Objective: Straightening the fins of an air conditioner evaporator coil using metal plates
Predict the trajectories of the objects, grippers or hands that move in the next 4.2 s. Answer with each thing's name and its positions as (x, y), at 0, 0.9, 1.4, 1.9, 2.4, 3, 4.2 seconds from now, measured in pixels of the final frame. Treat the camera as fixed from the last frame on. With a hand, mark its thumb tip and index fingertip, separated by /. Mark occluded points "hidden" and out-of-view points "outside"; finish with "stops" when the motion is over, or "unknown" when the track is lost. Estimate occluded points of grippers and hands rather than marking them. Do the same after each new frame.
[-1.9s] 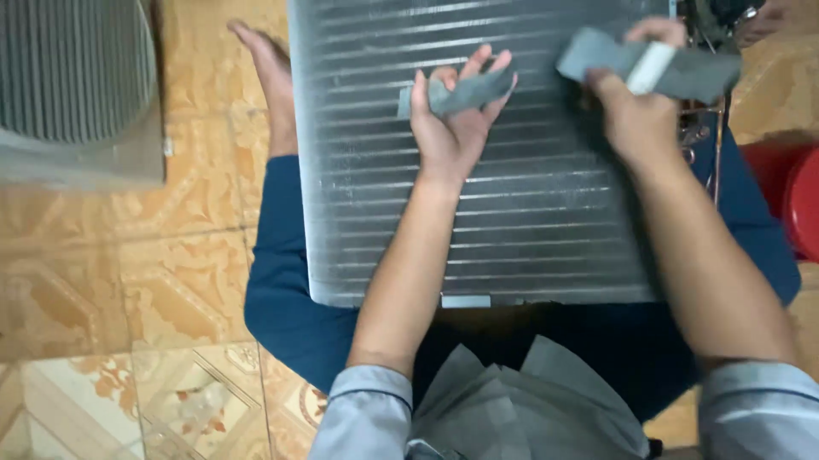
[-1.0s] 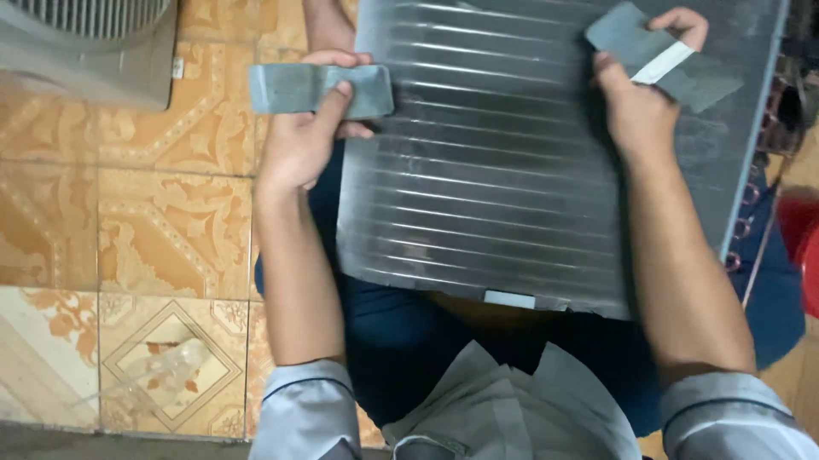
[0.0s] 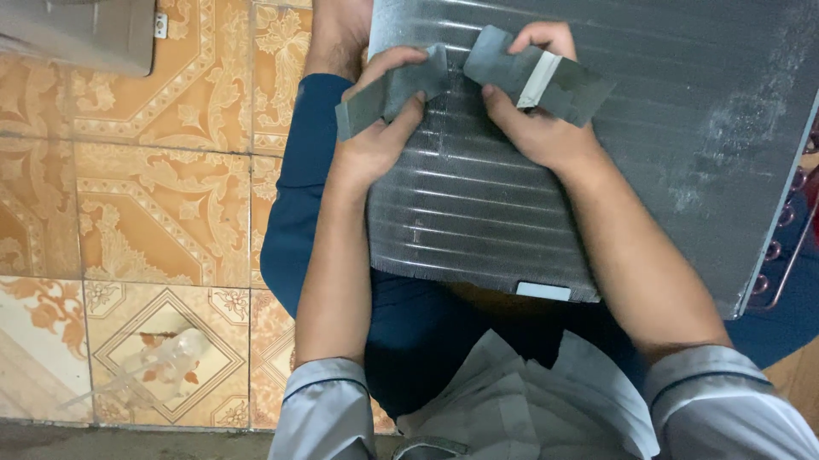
plain bent metal plate: (390, 93) (398, 99) (393, 100) (399, 101) (392, 106) (397, 109) (392, 101)
bent metal plate with pale stripe: (539, 78) (516, 87) (510, 91) (505, 90) (518, 88) (501, 99) (519, 80)
left hand: (420, 100)/(422, 59) (424, 104)/(422, 79) (417, 107)/(412, 89) (419, 106)/(419, 89) (415, 113)/(413, 99) (419, 118)/(416, 103) (413, 108)/(413, 86)
right hand: (490, 90)/(517, 50) (478, 99)/(494, 63) (472, 114)/(489, 73) (469, 117)/(481, 76) (475, 113)/(492, 80) (464, 128)/(479, 100) (476, 94)/(491, 73)

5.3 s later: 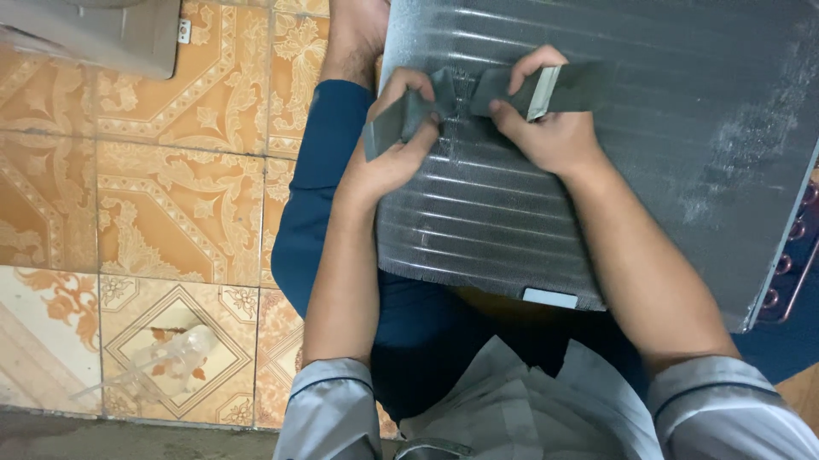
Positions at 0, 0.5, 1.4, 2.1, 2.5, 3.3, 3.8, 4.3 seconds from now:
plain bent metal plate: (407, 115) (410, 124) (392, 105) (376, 105) (383, 114) (385, 115) (387, 116) (374, 97)
bent metal plate with pale stripe: (543, 92) (545, 87) (545, 80) (534, 93) (503, 115) (500, 117) (499, 121) (524, 94)
left hand: (429, 123)/(431, 102) (428, 141)/(431, 109) (416, 117)/(410, 79) (398, 124)/(396, 85) (403, 133)/(415, 99) (409, 134)/(420, 104) (409, 136)/(419, 104) (399, 110)/(390, 72)
right hand: (499, 107)/(516, 90) (500, 103)/(519, 83) (498, 87)/(517, 39) (487, 105)/(513, 64) (459, 130)/(478, 102) (456, 134)/(475, 105) (454, 137)/(472, 113) (478, 106)/(503, 71)

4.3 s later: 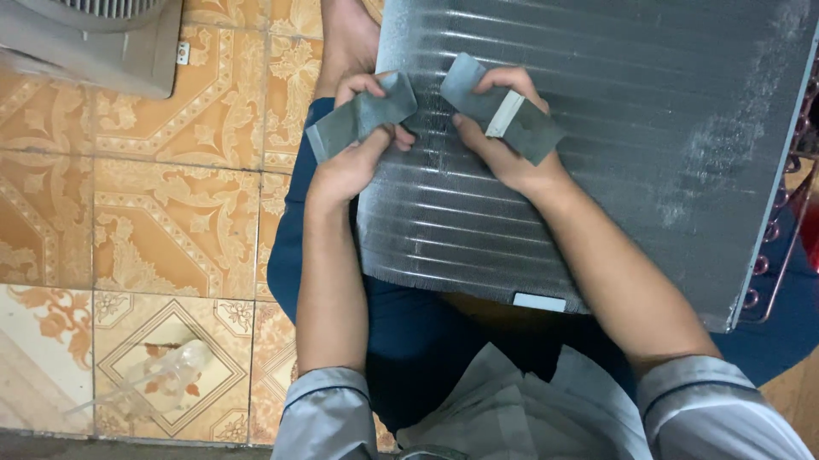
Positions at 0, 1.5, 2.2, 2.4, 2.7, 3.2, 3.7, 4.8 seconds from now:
plain bent metal plate: (362, 116) (383, 119) stops
left hand: (387, 128)/(377, 92) (403, 129)/(401, 100) (405, 130)/(403, 100) (407, 130)/(403, 101) (405, 128)/(403, 99) (405, 134)/(405, 101) (405, 130)/(406, 100) (405, 127)/(403, 98)

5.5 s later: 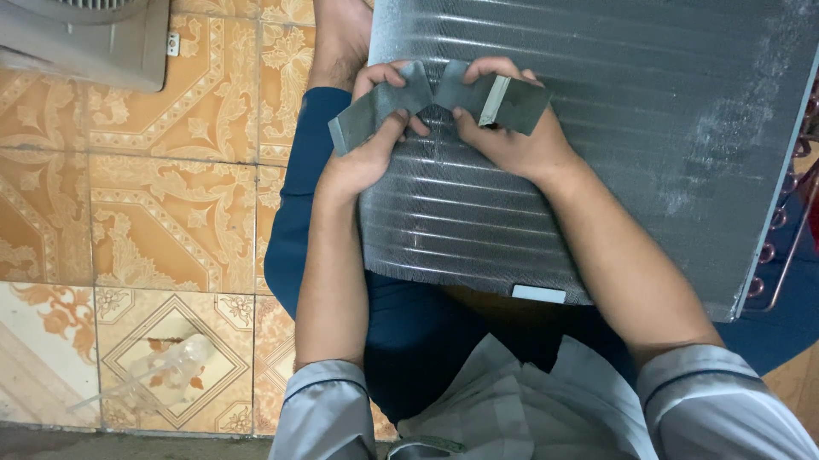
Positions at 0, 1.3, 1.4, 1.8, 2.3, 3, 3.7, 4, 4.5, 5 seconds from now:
bent metal plate with pale stripe: (494, 100) (509, 89) (510, 88) (532, 76) (529, 103) (514, 119) (503, 125) (496, 120) (503, 109) (497, 113)
left hand: (403, 116)/(398, 85) (395, 107)/(389, 75) (395, 97)/(389, 67) (409, 104)/(402, 81) (401, 112)/(404, 97) (405, 118)/(411, 105) (405, 121)/(410, 110) (403, 118)/(410, 110) (406, 118)/(412, 109) (409, 127)/(420, 102)
right hand: (463, 117)/(468, 80) (470, 99)/(481, 57) (474, 96)/(482, 54) (491, 84)/(506, 41) (487, 122)/(495, 78) (477, 140)/(482, 94) (470, 141)/(481, 111) (470, 131)/(474, 108) (473, 124)/(477, 95) (473, 126)/(475, 95)

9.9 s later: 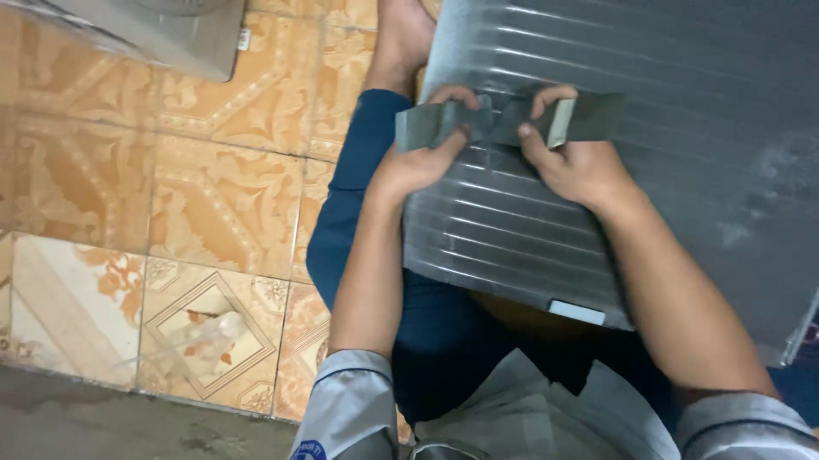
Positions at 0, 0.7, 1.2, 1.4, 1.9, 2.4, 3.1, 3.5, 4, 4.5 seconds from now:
plain bent metal plate: (443, 123) (444, 122) (440, 125) (441, 126) (442, 127) (443, 125) (361, 130) (378, 215) (405, 209) (409, 220)
left hand: (462, 131)/(475, 110) (464, 133)/(475, 112) (461, 134)/(474, 114) (462, 135)/(475, 114) (461, 145)/(477, 111) (462, 144)/(477, 110) (337, 129)/(393, 123) (340, 250)/(416, 253) (382, 242)/(444, 241) (388, 266)/(452, 257)
right hand: (527, 132)/(536, 114) (516, 148)/(531, 108) (517, 142)/(536, 93) (514, 145)/(532, 97) (513, 145)/(524, 100) (511, 145)/(522, 99) (506, 149)/(524, 102) (505, 147)/(523, 106) stops

